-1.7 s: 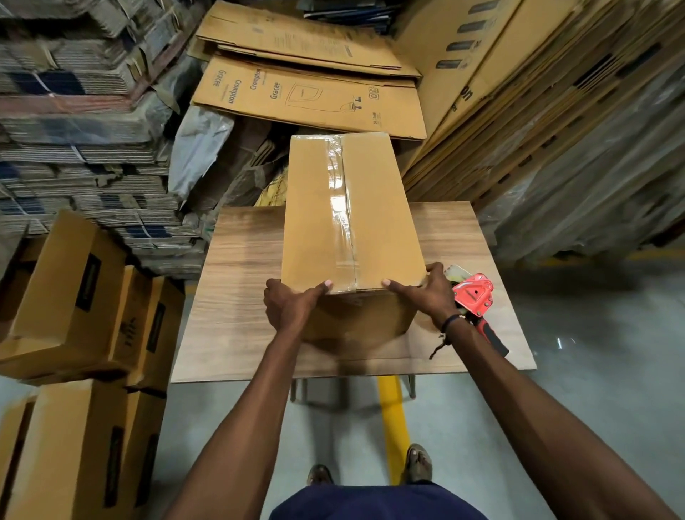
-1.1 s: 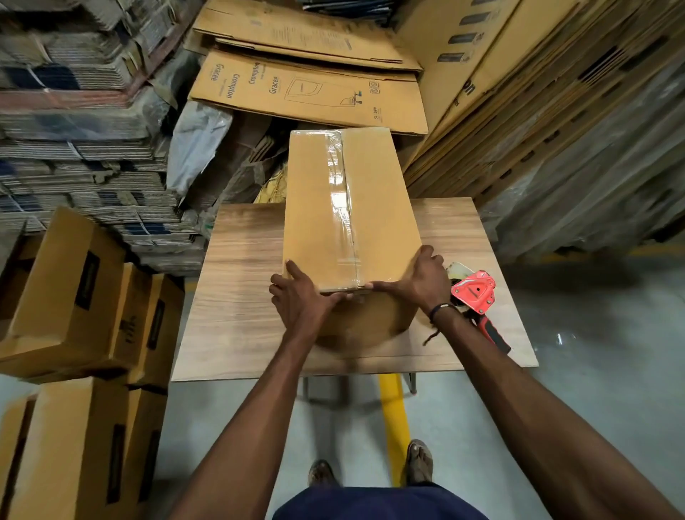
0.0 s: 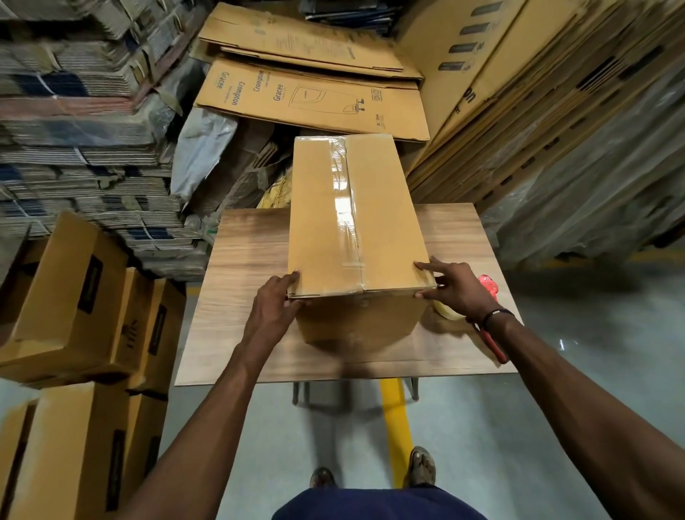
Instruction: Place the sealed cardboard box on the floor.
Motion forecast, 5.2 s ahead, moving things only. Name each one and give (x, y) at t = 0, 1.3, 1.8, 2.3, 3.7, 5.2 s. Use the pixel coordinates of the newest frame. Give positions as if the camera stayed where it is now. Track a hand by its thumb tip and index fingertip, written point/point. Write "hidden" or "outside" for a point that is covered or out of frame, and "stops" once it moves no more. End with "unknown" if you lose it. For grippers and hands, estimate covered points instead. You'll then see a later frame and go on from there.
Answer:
taped brown cardboard box: (355, 232) (350, 229) (351, 214) (354, 204) outside (627, 313)
left hand: (308, 303)/(293, 273) (313, 267)/(295, 262) (314, 203)/(299, 208) (313, 186)/(306, 192) outside (607, 302)/(589, 299)
right hand: (424, 301)/(422, 266) (398, 263)/(420, 248) (390, 196)/(396, 207) (395, 179)/(395, 183) outside (658, 305)/(654, 308)

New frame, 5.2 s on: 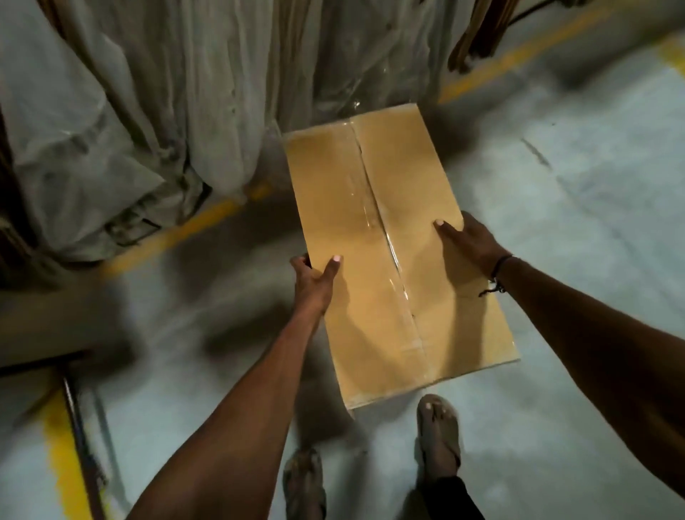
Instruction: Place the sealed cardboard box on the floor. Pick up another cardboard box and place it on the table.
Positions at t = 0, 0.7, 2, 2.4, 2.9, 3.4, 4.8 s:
taped brown cardboard box: (390, 255) (388, 258) (356, 243) stops
left hand: (338, 254)/(312, 255) (346, 265)/(323, 266) unknown
right hand: (437, 219)/(444, 216) (426, 227)/(444, 216) unknown

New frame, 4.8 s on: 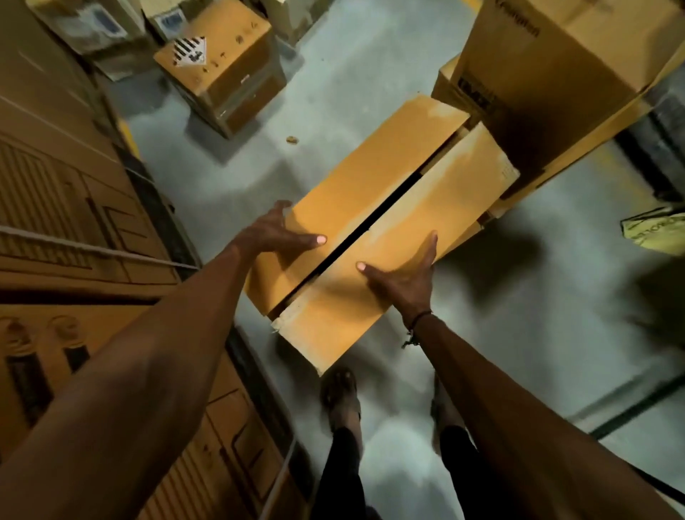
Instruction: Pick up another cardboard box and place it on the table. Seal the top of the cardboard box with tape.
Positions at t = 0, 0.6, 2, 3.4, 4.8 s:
long orange-brown cardboard box: (375, 227) (355, 217) hidden hidden hidden
left hand: (322, 243)/(297, 210) (291, 218)/(249, 188) unknown
right hand: (362, 266)/(433, 233) (336, 240)/(453, 189) unknown

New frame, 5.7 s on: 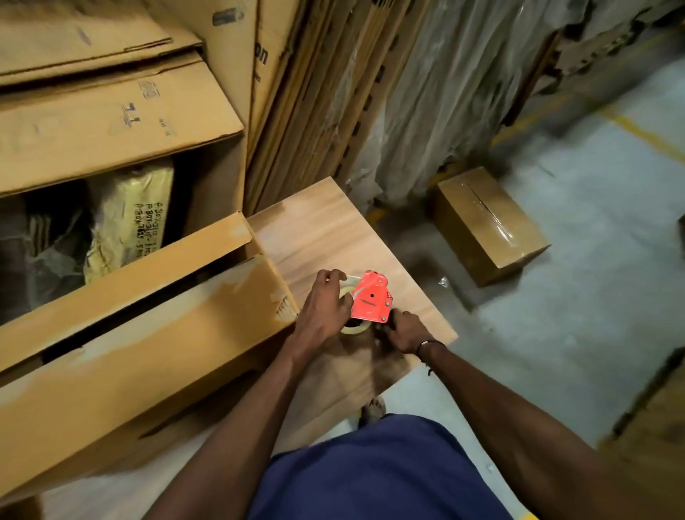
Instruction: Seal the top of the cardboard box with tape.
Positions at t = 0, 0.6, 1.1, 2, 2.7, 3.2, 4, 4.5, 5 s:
long orange-brown cardboard box: (128, 359) (120, 362) (139, 354) (195, 327) stops
red tape dispenser with tape roll: (367, 301) (337, 236) (232, 159) (40, 245) outside (90, 304) (98, 321) (115, 329) (115, 327)
left hand: (348, 294)/(345, 278) (264, 240)/(255, 221) (238, 300)/(215, 267) (1, 338)/(65, 318) outside outside outside outside (20, 406)/(27, 413)
right hand: (379, 325)/(392, 323) (356, 236)/(380, 258) (259, 159)/(279, 202) (41, 245)/(79, 290) outside/(10, 369) (85, 375)/(76, 350) (96, 364)/(100, 348) (124, 357)/(111, 357) (124, 357)/(110, 356)

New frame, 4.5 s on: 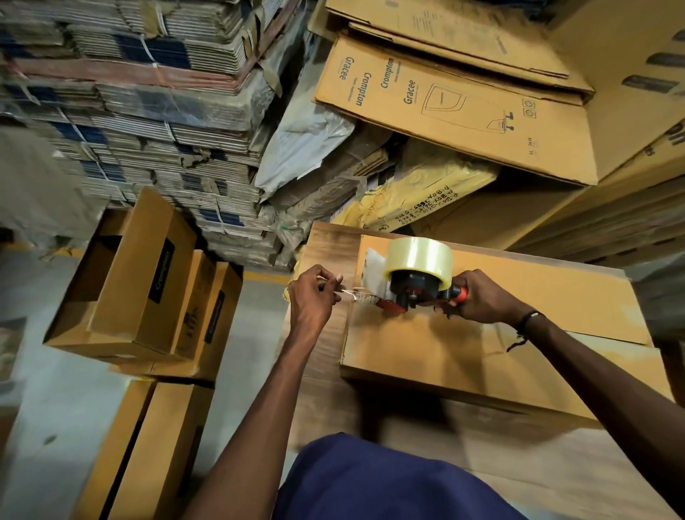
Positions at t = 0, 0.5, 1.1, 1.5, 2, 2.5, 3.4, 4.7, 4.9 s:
red tape dispenser with tape roll: (414, 277) (413, 275) (410, 272) (409, 277) (496, 294) (489, 294) (585, 312) (651, 324) (656, 325)
left hand: (339, 275)/(334, 285) (347, 286)/(344, 293) (342, 280)/(351, 286) (359, 289)/(357, 293) (368, 281)/(355, 279) (473, 338)/(445, 305) (569, 364)/(530, 316) (678, 389)/(628, 336) (676, 388)/(621, 338)
right hand: (446, 313)/(442, 307) (444, 312)/(441, 306) (444, 313)/(445, 307) (443, 308)/(455, 312) (529, 330)/(538, 334) (528, 330)/(541, 335) (623, 348)/(635, 353) outside/(683, 347) outside

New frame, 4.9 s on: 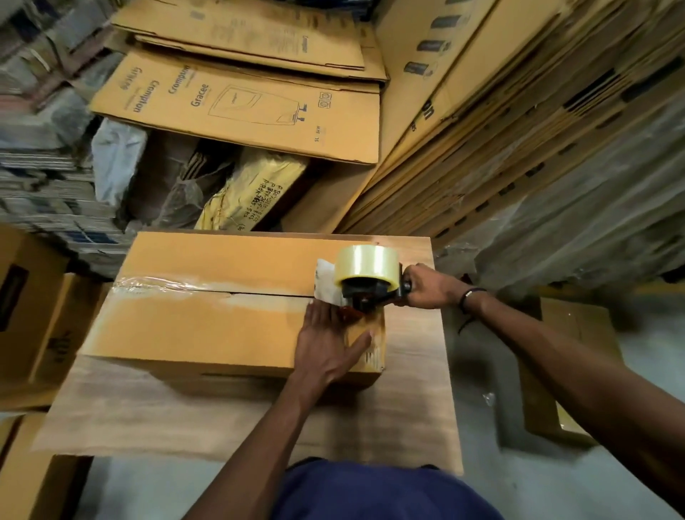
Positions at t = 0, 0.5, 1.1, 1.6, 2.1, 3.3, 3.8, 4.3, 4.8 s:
long orange-brown cardboard box: (241, 306) (259, 307) (265, 304) (264, 303) (263, 301) (259, 300) stops
red tape dispenser with tape roll: (365, 279) (428, 286) (411, 285) (410, 280) (410, 279) (415, 283) (417, 284) (416, 284) (420, 275)
left hand: (369, 332)/(343, 295) (396, 324)/(347, 280) (419, 318)/(370, 272) (395, 328)/(374, 272) (391, 330)/(380, 276) (392, 333)/(384, 274) (405, 317)/(383, 270) (398, 327)/(381, 271) (422, 324)/(382, 269)
right hand: (395, 303)/(405, 303) (457, 308)/(449, 298) (448, 301)/(445, 294) (448, 297)/(436, 290) (451, 296)/(446, 298) (457, 296)/(455, 301) (460, 306)/(456, 306) (452, 305)/(450, 307) (444, 300)/(440, 270)

